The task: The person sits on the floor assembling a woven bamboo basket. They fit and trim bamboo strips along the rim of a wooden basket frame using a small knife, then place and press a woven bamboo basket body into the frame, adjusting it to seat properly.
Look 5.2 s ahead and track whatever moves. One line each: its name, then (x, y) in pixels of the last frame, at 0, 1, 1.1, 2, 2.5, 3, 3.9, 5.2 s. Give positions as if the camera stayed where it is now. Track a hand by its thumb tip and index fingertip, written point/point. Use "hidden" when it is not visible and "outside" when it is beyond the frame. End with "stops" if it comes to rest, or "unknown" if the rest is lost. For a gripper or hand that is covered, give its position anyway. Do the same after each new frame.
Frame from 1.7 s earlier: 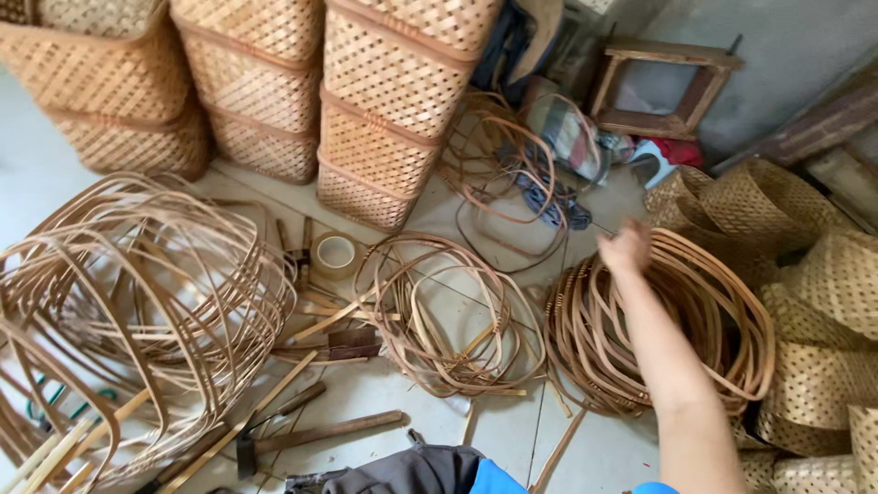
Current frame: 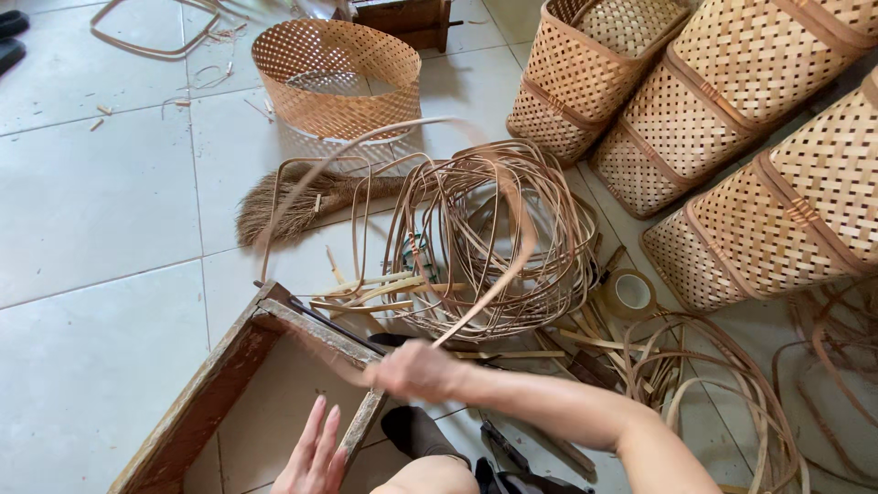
rattan rim hoop: (398, 247) (231, 405) (231, 407) (240, 416) (241, 442) (266, 446) (252, 426) (260, 431)
rectangular wooden basket mold: (254, 412) (235, 412) (239, 411) (232, 430) (237, 455) (258, 456) (239, 431) (253, 436)
right hand: (385, 374)/(384, 369) (316, 438)/(289, 457) (311, 441)/(288, 457) (348, 353)/(322, 333) (376, 380)/(362, 379) (400, 394)/(392, 380) (189, 377)/(160, 385) (225, 380)/(195, 384)

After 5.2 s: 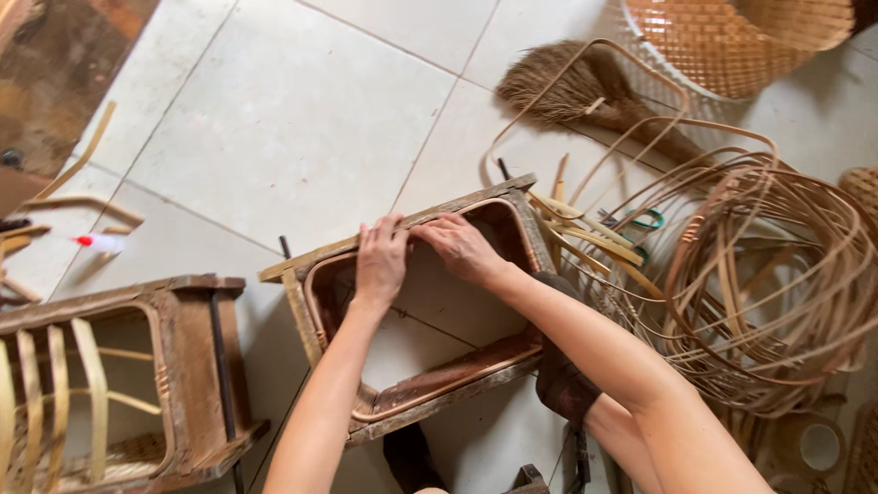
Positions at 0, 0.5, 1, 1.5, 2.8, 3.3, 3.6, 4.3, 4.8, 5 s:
rattan rim hoop: (423, 309) (431, 315) (430, 315) (430, 326) (448, 298) (452, 299) stops
rectangular wooden basket mold: (418, 310) (426, 316) (425, 316) (427, 329) (446, 303) (450, 304) stops
left hand: (412, 235)/(410, 225) (424, 256)/(416, 251) (422, 233)/(398, 215) (379, 397)/(364, 380) (350, 246)/(351, 235) (382, 237)/(378, 231) (378, 238)/(378, 234) (378, 240)/(379, 236) (379, 237)/(379, 231) (377, 238)/(376, 228)
right hand: (426, 241)/(405, 225) (514, 227)/(504, 187) (511, 227)/(503, 185) (607, 279)/(606, 259) (434, 241)/(424, 233) (403, 234)/(402, 223) (410, 231)/(408, 226) (410, 234)/(407, 228) (392, 235)/(398, 228) (391, 233)/(392, 228)

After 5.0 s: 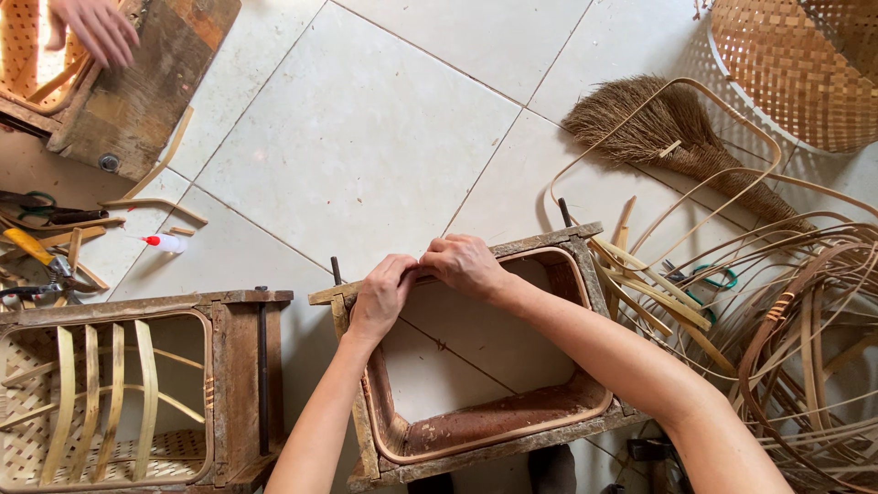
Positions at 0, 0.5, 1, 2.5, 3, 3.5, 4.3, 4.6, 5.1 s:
rattan rim hoop: (487, 354) (484, 355) (486, 354) (489, 355) (487, 355) (487, 355) (483, 370) (472, 374) (492, 381)
rectangular wooden basket mold: (486, 357) (483, 357) (485, 357) (488, 357) (485, 358) (486, 358) (477, 368) (468, 372) (488, 379)
wooden-handled knife: hidden hidden hidden hidden hidden hidden hidden (661, 412) (636, 382)
left hand: (412, 273)/(412, 262) (413, 271)/(407, 252) (404, 259)/(399, 243) (397, 241)/(396, 235) (391, 230)/(390, 221) (426, 276)/(428, 267) (426, 282)/(431, 268) (419, 307)/(425, 289) (416, 298)/(415, 284)
right hand: (427, 269)/(429, 264) (422, 255)/(425, 252) (422, 268)/(422, 262) (443, 270)/(435, 265) (437, 266)/(435, 262) (450, 271)/(448, 263) (560, 277)/(552, 265) (681, 426)/(678, 411) (623, 367)/(625, 354)

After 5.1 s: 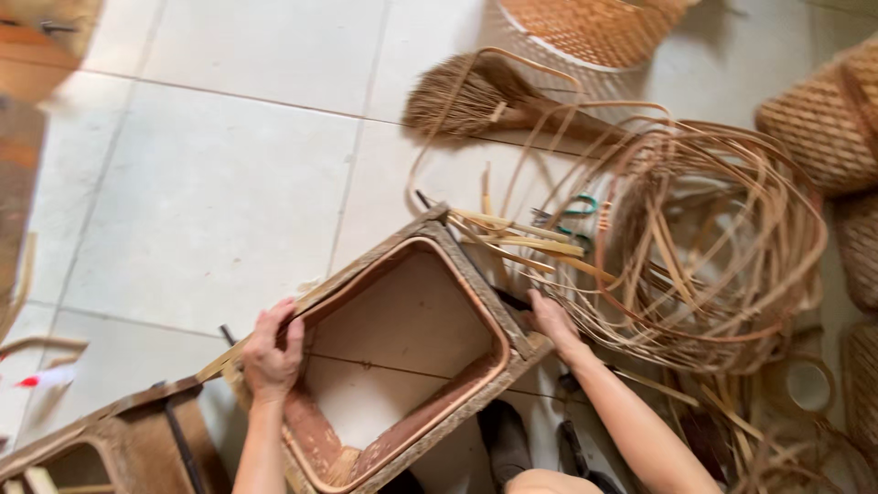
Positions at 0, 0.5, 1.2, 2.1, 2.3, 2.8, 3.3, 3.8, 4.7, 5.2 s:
rattan rim hoop: (395, 364) (384, 350) (381, 343) stops
rectangular wooden basket mold: (392, 364) (384, 350) stops
wooden-handled knife: (538, 313) (545, 288) (392, 297) (395, 285) (398, 284) (395, 290) (394, 292) (374, 291) (372, 220) (402, 269)
left hand: (295, 318)/(291, 305) (295, 314)/(292, 301) (294, 311)/(290, 300) (293, 310)/(291, 300) (293, 310)/(290, 300) (293, 309)/(290, 299) (292, 309)/(288, 299) (292, 308)/(288, 299) (299, 293)/(290, 282) (303, 277)/(300, 272)
right hand: (522, 304)/(522, 293) (530, 280)/(531, 257) (327, 305)/(310, 272) (330, 301)/(309, 270) (330, 303)/(308, 272) (322, 302)/(306, 274) (320, 302)/(306, 278) (319, 288)/(311, 276) (321, 216)/(317, 194) (338, 293)/(317, 267)

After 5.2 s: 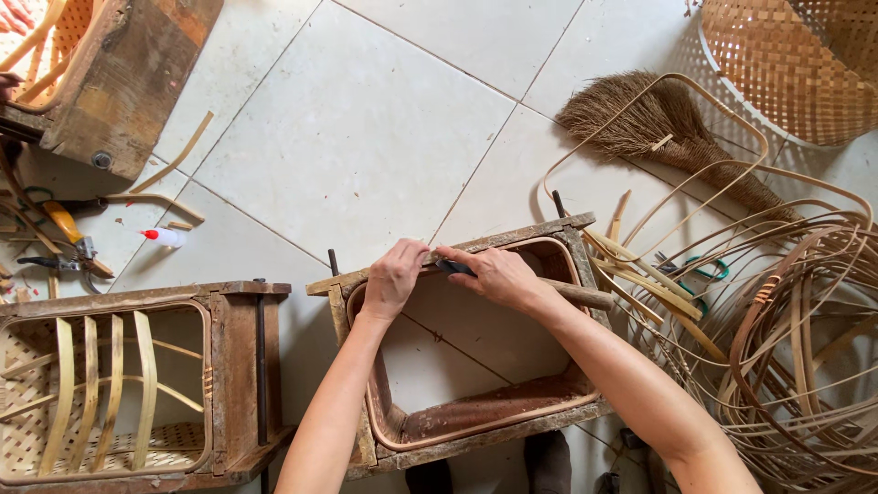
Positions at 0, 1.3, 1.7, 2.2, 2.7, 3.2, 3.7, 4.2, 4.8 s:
wooden-handled knife: (521, 281) (516, 287) (513, 293) (491, 282) (551, 284) (551, 276) (537, 295) (521, 279) (517, 283)
right hand: (452, 279)/(439, 246) (446, 282)/(437, 251) (442, 276)/(436, 250) (448, 262)/(440, 244) (478, 273)/(472, 237) (477, 272)/(464, 241) (471, 271)/(464, 242) (480, 259)/(478, 239) (479, 263)/(475, 240)

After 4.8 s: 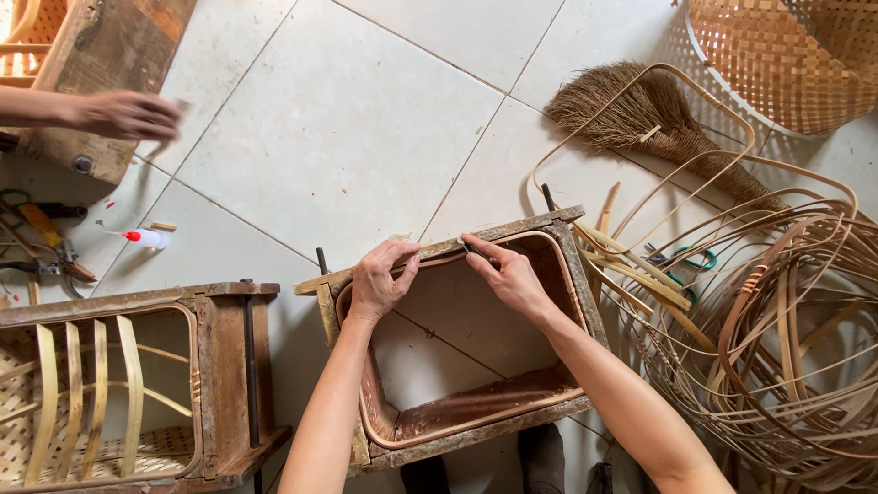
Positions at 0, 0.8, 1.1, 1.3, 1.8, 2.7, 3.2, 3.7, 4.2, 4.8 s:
wooden-handled knife: (508, 277) (564, 234) (551, 242) (536, 248) (541, 266) (536, 265) (543, 237) (537, 227) (534, 221) (531, 239)
left hand: (415, 256)/(416, 247) (415, 258)/(414, 250) (418, 257)/(417, 248) (439, 260)/(437, 247) (453, 224)/(449, 211) (396, 228)/(398, 215) (427, 257)/(423, 246) (424, 257)/(420, 245) (417, 242)/(416, 245) (413, 237)/(413, 244)
right hand: (468, 258)/(464, 234) (531, 209)/(535, 180) (507, 218)/(503, 190) (494, 234)/(497, 191) (477, 264)/(470, 215) (468, 270)/(447, 247) (477, 266)/(447, 242) (478, 263)/(446, 245) (476, 261)/(445, 246) (467, 260)/(440, 243)

